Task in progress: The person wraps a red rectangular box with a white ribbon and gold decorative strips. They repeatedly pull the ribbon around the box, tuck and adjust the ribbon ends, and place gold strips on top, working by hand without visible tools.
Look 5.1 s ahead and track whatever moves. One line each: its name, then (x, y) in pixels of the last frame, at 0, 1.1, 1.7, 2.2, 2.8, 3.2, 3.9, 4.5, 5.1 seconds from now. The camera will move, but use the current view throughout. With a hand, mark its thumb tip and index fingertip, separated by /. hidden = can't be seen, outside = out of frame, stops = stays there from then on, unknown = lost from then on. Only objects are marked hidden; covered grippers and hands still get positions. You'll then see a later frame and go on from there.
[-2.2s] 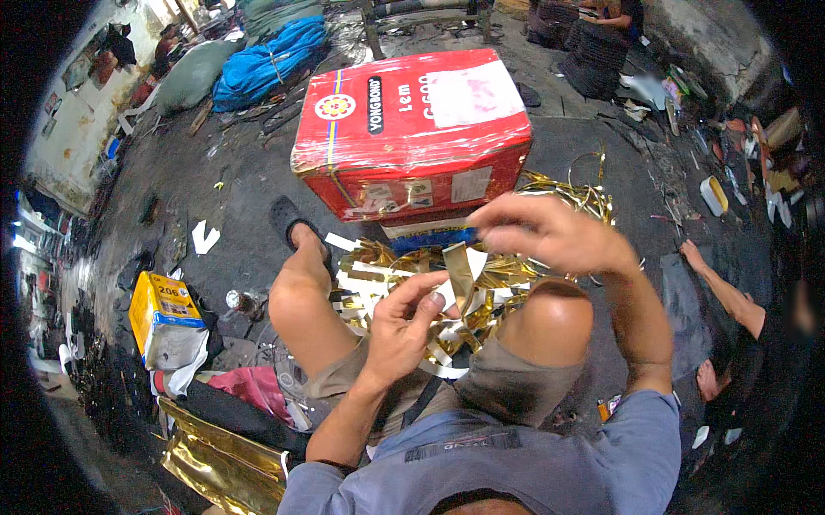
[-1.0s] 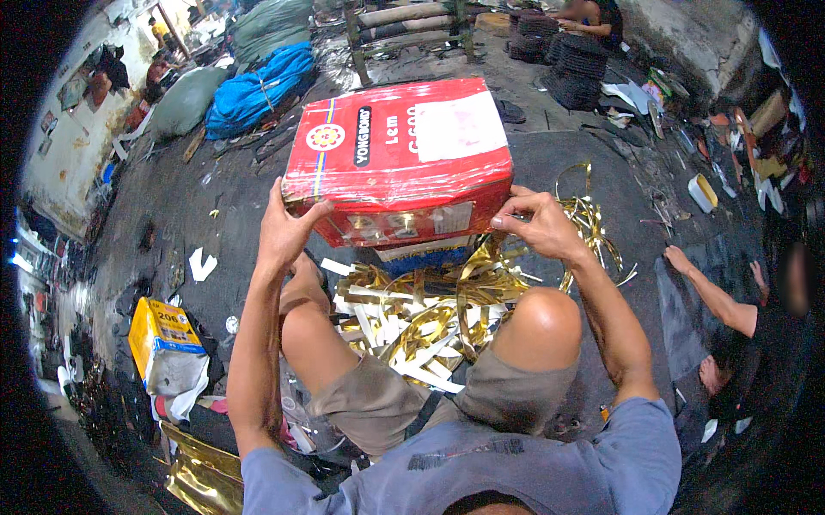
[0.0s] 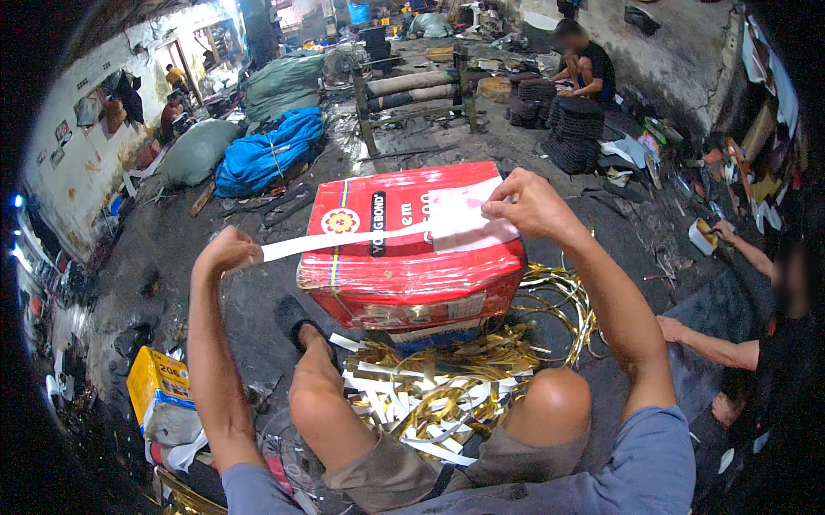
gold strip with white backing: (367, 236) (402, 230) (394, 225) (392, 228) (394, 232) (394, 234) (410, 235) (506, 270) (555, 288)
left hand: (254, 258)/(249, 255) (498, 226)/(497, 220) (491, 219)/(488, 219) (495, 211)/(494, 211) (509, 212)/(508, 212) (510, 213)/(507, 213) (513, 211)/(512, 212) (500, 214)/(498, 215) (584, 238)/(570, 207)
right hand: (486, 208)/(492, 205) (514, 227)/(517, 218) (502, 212)/(508, 205) (503, 197)/(513, 216) (507, 177)/(518, 193) (515, 199)/(514, 213) (510, 278)/(509, 287) (512, 325)/(516, 320) (580, 254)/(580, 257)

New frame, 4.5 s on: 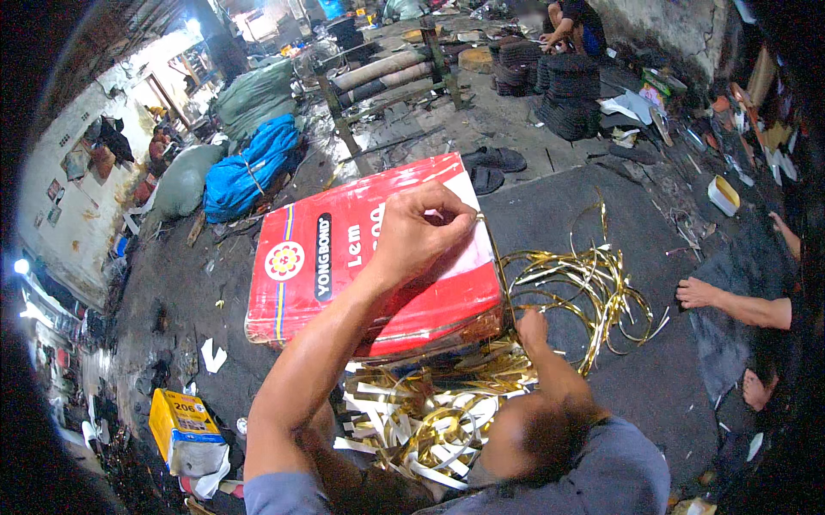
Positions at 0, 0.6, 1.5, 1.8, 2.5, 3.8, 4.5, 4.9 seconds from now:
gold strip with white backing: (498, 268) (547, 305) (488, 362) (463, 343) (554, 285) (574, 292) hidden hidden
gold strip with white backing: hidden hidden hidden hidden hidden hidden (452, 398) (349, 274)
left hand: (463, 218)/(462, 219) (574, 257)/(550, 207) (433, 339)/(433, 332) (400, 269)/(384, 235) (462, 218)/(460, 198) (493, 257)/(490, 218) (474, 421)/(470, 369) (238, 272)/(227, 286)
right hand: (518, 319)/(522, 312) (577, 258)/(577, 260) (505, 304)/(493, 277) (435, 293)/(430, 299) (486, 206)/(499, 222) (552, 315)/(552, 309) (460, 427)/(445, 399) (461, 277)/(469, 279)

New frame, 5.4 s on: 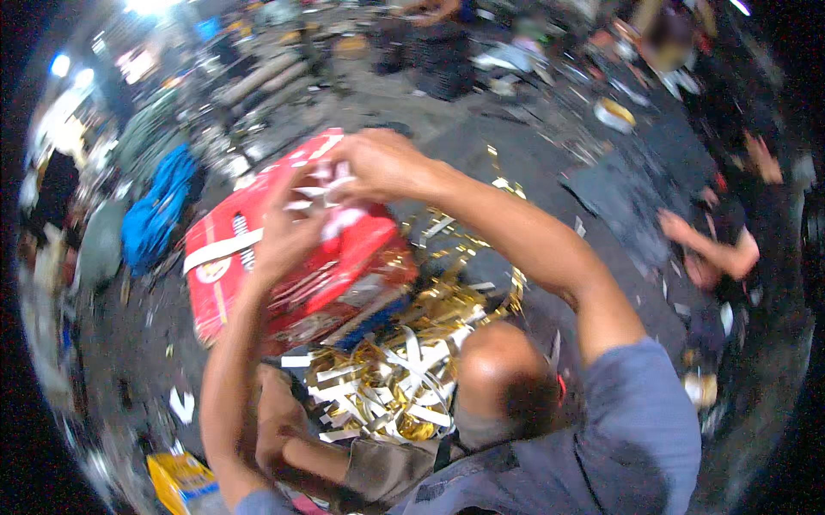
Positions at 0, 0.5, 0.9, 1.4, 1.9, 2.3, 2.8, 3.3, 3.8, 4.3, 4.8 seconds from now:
gold strip with white backing: (239, 243) (247, 255) (245, 256) (247, 255) (248, 255) (250, 255) (255, 257) (266, 248) (262, 259) (273, 256) (392, 230)
left hand: (324, 204)/(317, 165) (335, 203)/(328, 199) (348, 195)/(340, 192) (349, 197)/(345, 193) (345, 196)/(341, 195) (341, 192)/(338, 190) (349, 180)/(350, 183) (358, 172)/(358, 174) (355, 177)/(355, 174) stops
right hand: (335, 199)/(338, 177) (350, 189)/(352, 173) (354, 190)/(359, 179) (362, 194)/(358, 184) (358, 190)/(357, 180) (357, 181)/(360, 176) (360, 164)/(375, 180) (366, 128)/(376, 159) (373, 177)/(379, 191) (401, 243)/(404, 249) (432, 274)/(437, 268)

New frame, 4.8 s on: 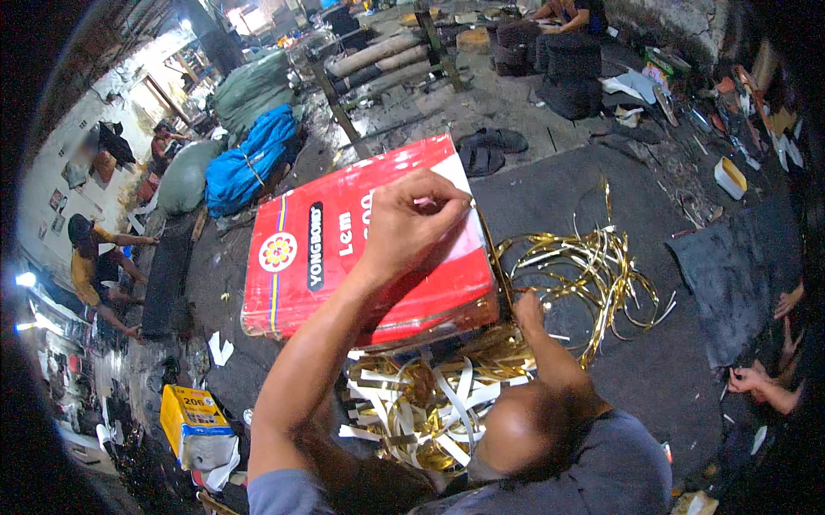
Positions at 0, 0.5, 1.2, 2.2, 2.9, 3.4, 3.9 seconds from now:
gold strip with white backing: (491, 254) (497, 251) (602, 270) hidden hidden hidden hidden
gold strip with white backing: hidden hidden hidden (359, 427) (325, 430) (380, 355) (324, 238)
left hand: (461, 202)/(463, 202) (449, 218)/(461, 204) (471, 221)/(474, 179) (292, 445)/(299, 415) (212, 420)/(204, 387) (334, 445)/(349, 433) (240, 250)/(234, 268)
right hand: (516, 304)/(524, 300) (532, 296)/(536, 295) (607, 270)/(624, 272) (406, 437)/(419, 428) (395, 424)/(378, 378) (496, 280)/(497, 277) (401, 235)/(416, 223)

